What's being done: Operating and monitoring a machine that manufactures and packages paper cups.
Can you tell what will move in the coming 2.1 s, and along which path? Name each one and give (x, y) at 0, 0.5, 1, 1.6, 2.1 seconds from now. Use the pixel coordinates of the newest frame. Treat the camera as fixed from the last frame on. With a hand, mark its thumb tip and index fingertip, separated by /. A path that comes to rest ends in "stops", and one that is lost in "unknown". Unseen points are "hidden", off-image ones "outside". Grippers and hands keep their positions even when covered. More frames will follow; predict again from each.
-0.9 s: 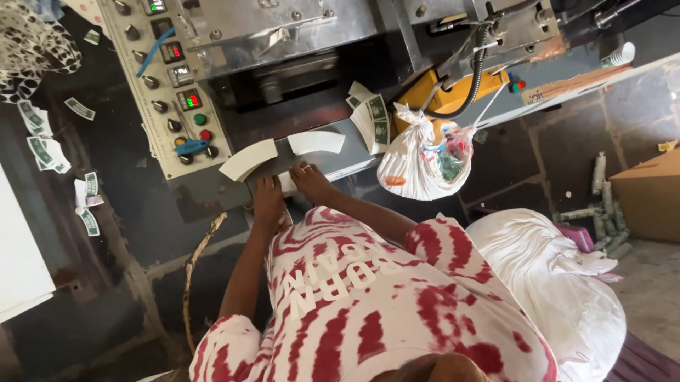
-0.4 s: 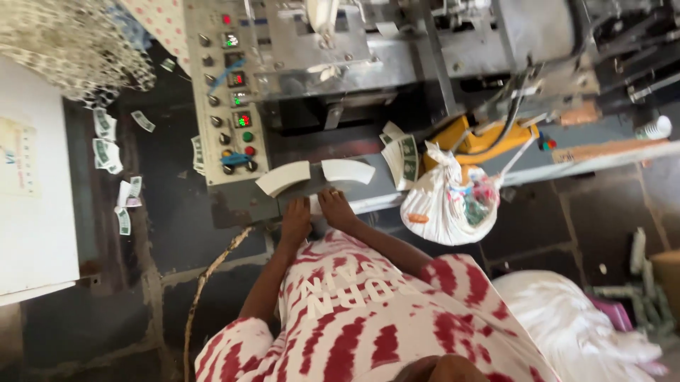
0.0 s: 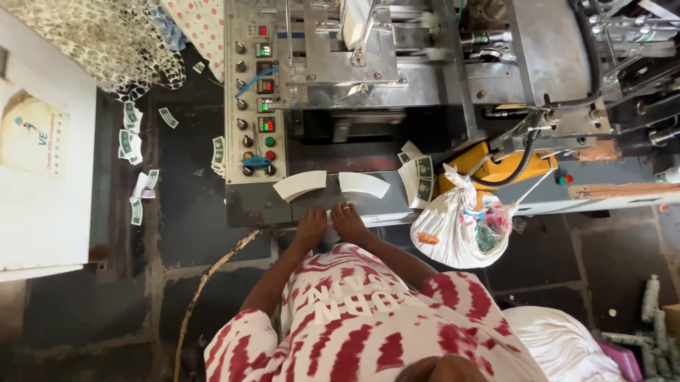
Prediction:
left hand: (322, 221)/(321, 214) (345, 198)/(346, 186) (342, 173)/(340, 158) (305, 191)/(302, 180) (331, 224)/(328, 207)
right hand: (338, 224)/(335, 209) (369, 183)/(379, 176) (365, 180)/(373, 161) (321, 185)/(313, 179) (349, 223)/(343, 201)

